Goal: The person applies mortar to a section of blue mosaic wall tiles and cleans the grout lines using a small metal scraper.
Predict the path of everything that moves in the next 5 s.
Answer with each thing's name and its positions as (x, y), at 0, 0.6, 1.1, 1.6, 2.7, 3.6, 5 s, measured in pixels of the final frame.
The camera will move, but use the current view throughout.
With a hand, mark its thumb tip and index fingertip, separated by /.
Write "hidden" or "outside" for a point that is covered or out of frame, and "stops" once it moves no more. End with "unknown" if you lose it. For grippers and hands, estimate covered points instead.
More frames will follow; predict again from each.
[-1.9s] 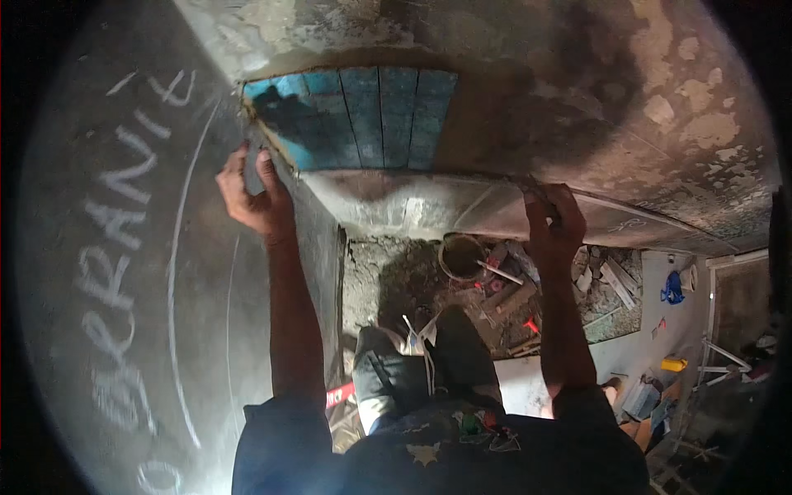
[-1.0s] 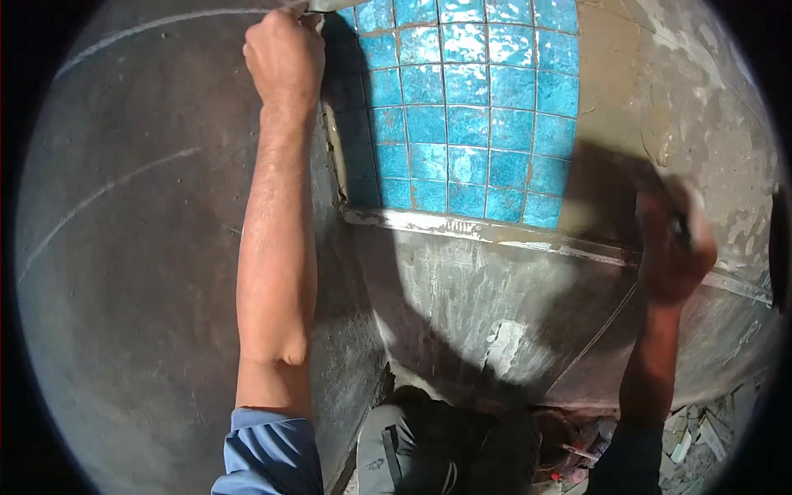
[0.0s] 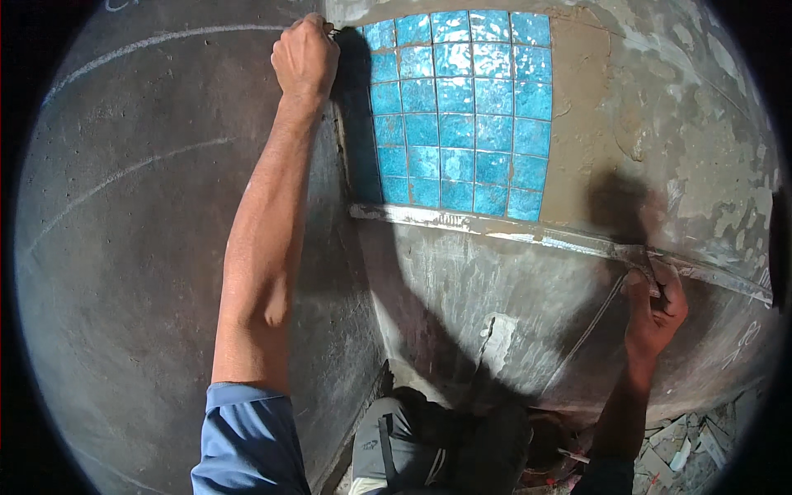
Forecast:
small metal scraper: (642, 269) (611, 249) (408, 40) (359, 49) (380, 38) (390, 20) (400, 41)
left hand: (319, 32)/(321, 25) (321, 24)/(320, 19) (375, 99)/(362, 79) (398, 106)/(375, 82) (398, 105)/(374, 80) (393, 66)/(362, 47) (401, 85)/(374, 59)
right hand: (632, 278)/(643, 265) (608, 258)/(615, 248) (413, 46)/(413, 36) (365, 54)/(360, 39) (378, 46)/(384, 37) (377, 27)/(390, 22) (398, 46)/(398, 35)

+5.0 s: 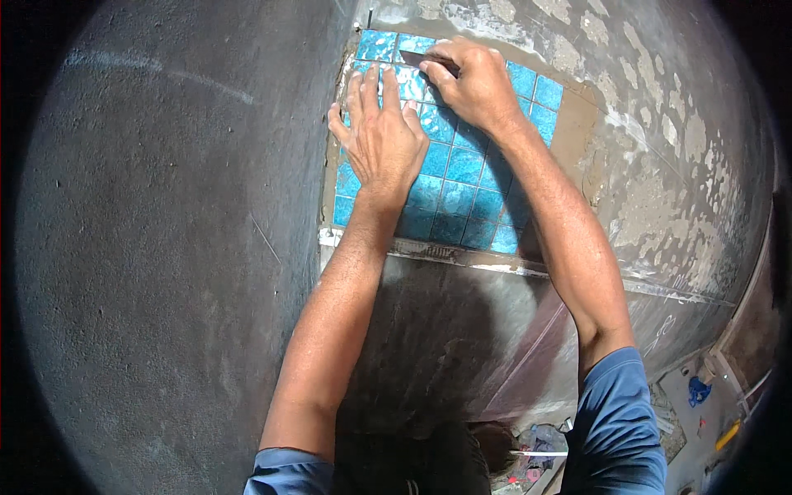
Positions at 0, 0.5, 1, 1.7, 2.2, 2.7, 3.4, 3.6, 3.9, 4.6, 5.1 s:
small metal scraper: (428, 62) (433, 66) (428, 60) (482, 69) (471, 72) (492, 64) (477, 63) (430, 61) (415, 63) (514, 69) (459, 70)
left hand: (408, 105)/(389, 70) (408, 105)/(389, 70) (410, 106)/(394, 71) (412, 107)/(402, 71) (431, 117)/(429, 84) (431, 116)/(424, 78) (398, 93)/(388, 67) (395, 93)/(387, 68) (396, 94)/(388, 68) (411, 104)/(405, 72) (425, 119)/(425, 85)
right hand: (426, 66)/(426, 55) (451, 67)/(443, 54) (428, 63)/(432, 55) (480, 73)/(484, 62) (472, 77)/(472, 65) (489, 69)/(493, 61) (478, 68)/(475, 59) (432, 67)/(431, 59) (419, 67)/(419, 61) (513, 74)/(514, 64) (463, 75)/(460, 65)

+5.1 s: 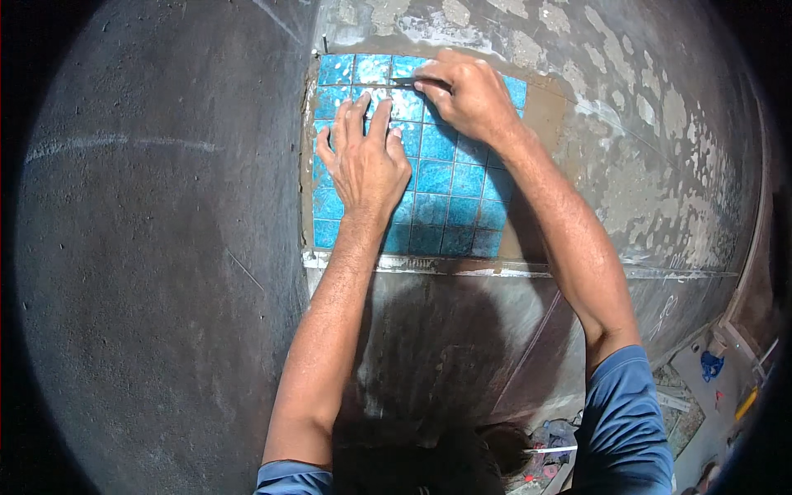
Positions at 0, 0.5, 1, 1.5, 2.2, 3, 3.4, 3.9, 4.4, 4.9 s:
small metal scraper: (418, 82) (478, 75) (465, 208) (510, 202) (531, 111) (533, 109) (532, 108) (530, 111) (528, 111) (515, 102)
left hand: (391, 135)/(387, 101) (388, 132)/(380, 99) (419, 202)/(409, 183) (436, 288)/(436, 276) (465, 318)/(466, 304) stops
right hand: (423, 86)/(419, 77) (488, 82)/(478, 69) (462, 214)/(464, 212) (504, 203)/(506, 203) (533, 113)/(533, 105) (535, 112)/(535, 103) (534, 110)/(535, 101) (533, 113)/(529, 104) (539, 112)/(524, 100) (519, 108)/(516, 102)

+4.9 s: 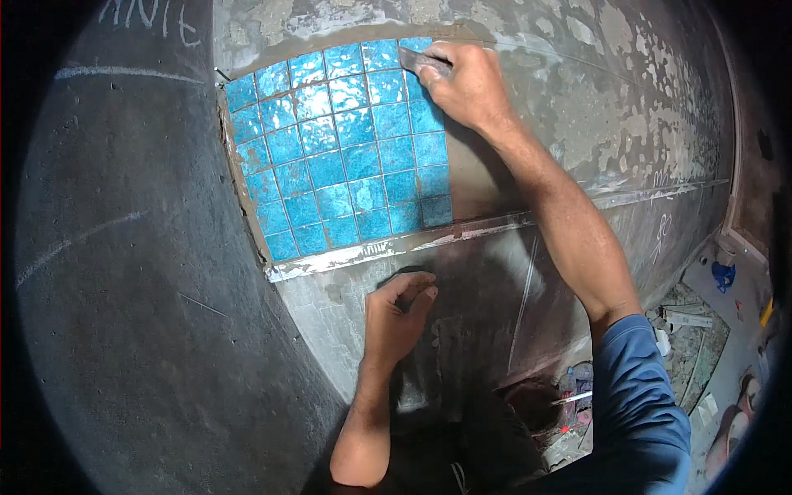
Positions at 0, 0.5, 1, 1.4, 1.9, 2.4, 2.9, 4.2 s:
small metal scraper: (423, 62) (461, 99) (446, 98) (445, 95) (443, 86) (417, 97) (436, 93) (440, 171)
left hand: (433, 291)/(430, 278) (434, 292)/(432, 279) (431, 292)/(429, 279) (429, 292)/(428, 279) (431, 292)/(429, 279) (429, 292)/(427, 281) (429, 292)/(426, 280) (412, 281)/(413, 279)
right hand: (428, 67)/(425, 62) (466, 104)/(459, 93) (448, 101)/(440, 92) (449, 98)/(443, 89) (448, 92)/(444, 83) (419, 100)/(414, 91) (440, 98)/(433, 89) (447, 172)/(442, 165)

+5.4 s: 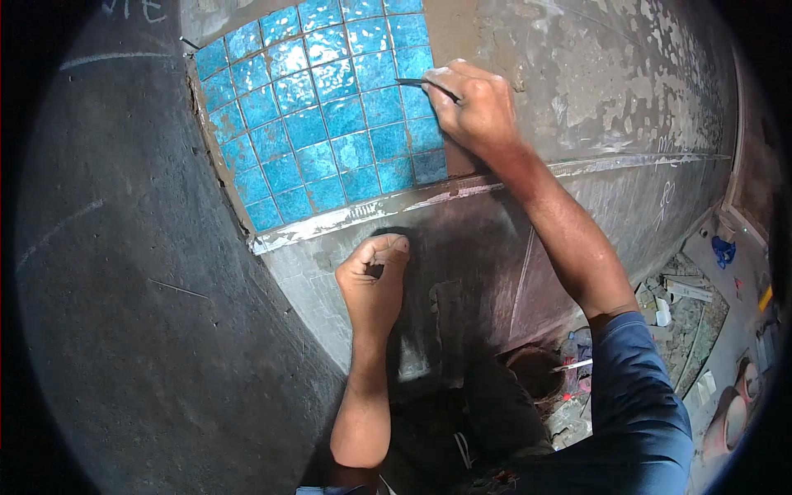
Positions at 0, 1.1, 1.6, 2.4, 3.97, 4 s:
small metal scraper: (428, 84) (424, 44) (428, 44) (435, 255) (231, 133) (232, 132)
left hand: (399, 242)/(403, 241) (341, 131)/(338, 122) (326, 119)/(325, 107) (346, 281)/(347, 268) (349, 290)/(347, 279) (349, 291)/(347, 279)
right hand: (436, 86)/(426, 79) (428, 47)/(425, 39) (434, 47)/(428, 39) (426, 259)/(427, 260) (244, 124)/(244, 120) (244, 126)/(248, 121)

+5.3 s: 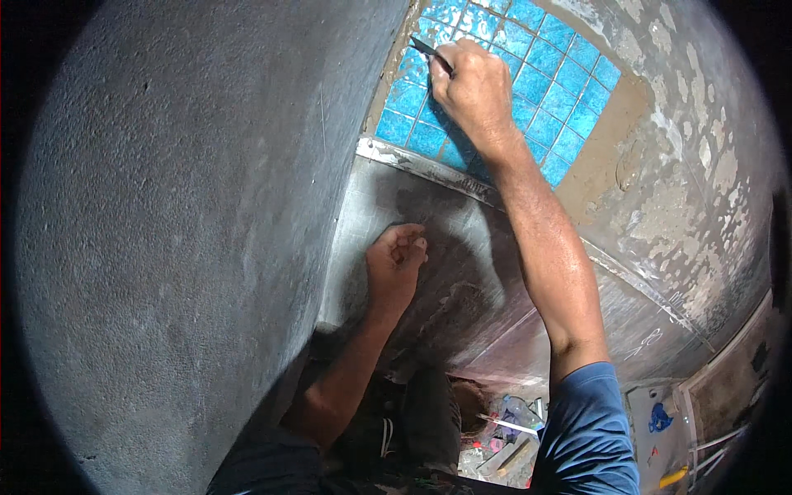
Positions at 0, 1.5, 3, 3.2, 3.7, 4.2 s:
small metal scraper: (432, 53) hidden (428, 96) (429, 94) (448, 51) (475, 4)
left hand: (422, 242)/(421, 232) (374, 208)/(384, 199) (424, 166)/(395, 123) (426, 152)/(397, 107) (437, 126)/(404, 83) (451, 85)/(413, 51)
right hand: (437, 62)/(441, 61) (395, 244)/(401, 238) (434, 102)/(432, 97) (434, 100)/(433, 92) (455, 57)/(455, 53) (476, 12)/(479, 5)

